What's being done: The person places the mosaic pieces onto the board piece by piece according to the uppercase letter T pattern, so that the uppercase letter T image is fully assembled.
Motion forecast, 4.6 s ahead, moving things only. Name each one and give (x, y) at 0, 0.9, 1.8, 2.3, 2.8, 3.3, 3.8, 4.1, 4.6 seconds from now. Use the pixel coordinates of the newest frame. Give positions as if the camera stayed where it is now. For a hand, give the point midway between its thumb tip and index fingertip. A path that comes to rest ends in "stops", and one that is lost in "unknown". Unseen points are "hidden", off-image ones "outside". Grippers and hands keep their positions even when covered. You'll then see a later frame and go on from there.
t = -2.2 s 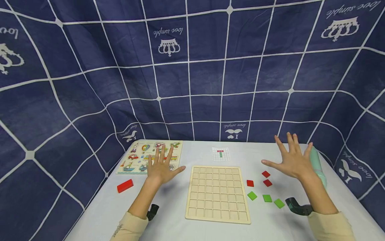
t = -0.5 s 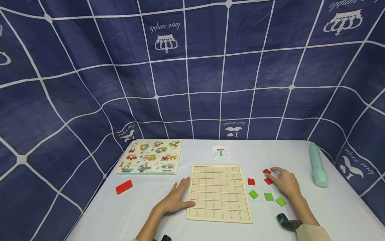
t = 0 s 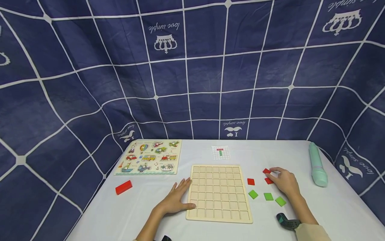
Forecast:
red square tile: (266, 171) (237, 175) (226, 175) stops
right hand: (270, 175) (238, 177) (226, 177) (226, 178) (244, 181) (252, 184) stops

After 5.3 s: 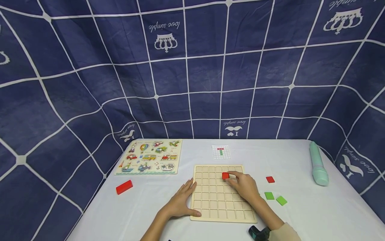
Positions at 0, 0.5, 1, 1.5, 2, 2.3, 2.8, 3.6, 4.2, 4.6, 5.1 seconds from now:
red square tile: (270, 179) (270, 179) (270, 179) (270, 179) (270, 179) (270, 179) (270, 179) (271, 180) (270, 180) (271, 179) (260, 175)
right hand: (226, 178) (220, 176) (219, 176) (220, 176) (228, 178) (248, 179) (272, 180) (272, 182) (273, 183) (274, 183) (262, 180)

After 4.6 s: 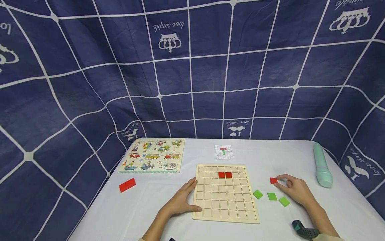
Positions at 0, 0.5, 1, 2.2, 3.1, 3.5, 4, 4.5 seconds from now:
red square tile: (274, 180) (262, 176) (233, 182) (215, 174) stops
right hand: (277, 184) (265, 180) (235, 185) (214, 176) (223, 180) (247, 189) (258, 194) (257, 197)

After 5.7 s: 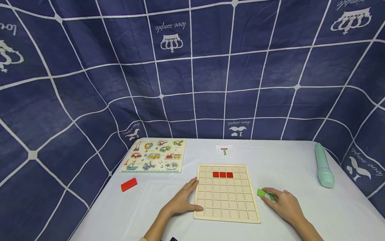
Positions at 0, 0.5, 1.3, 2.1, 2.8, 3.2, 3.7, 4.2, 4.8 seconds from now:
green square tile: (261, 193) (251, 190) (224, 181) stops
right hand: (263, 197) (252, 194) (224, 184) (222, 183) (228, 186) (249, 194) (274, 198) stops

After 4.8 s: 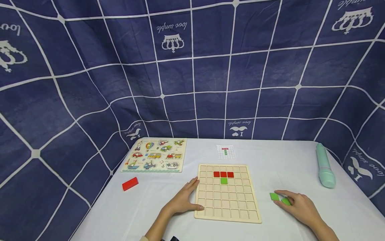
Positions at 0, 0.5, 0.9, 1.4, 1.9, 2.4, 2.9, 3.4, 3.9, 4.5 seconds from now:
green square tile: (274, 196) (273, 194) (261, 193) (234, 189) (224, 186) stops
right hand: (276, 200) (275, 199) (262, 198) (234, 192) (224, 190) (224, 190) (226, 192) (256, 195) (288, 201) (289, 204)

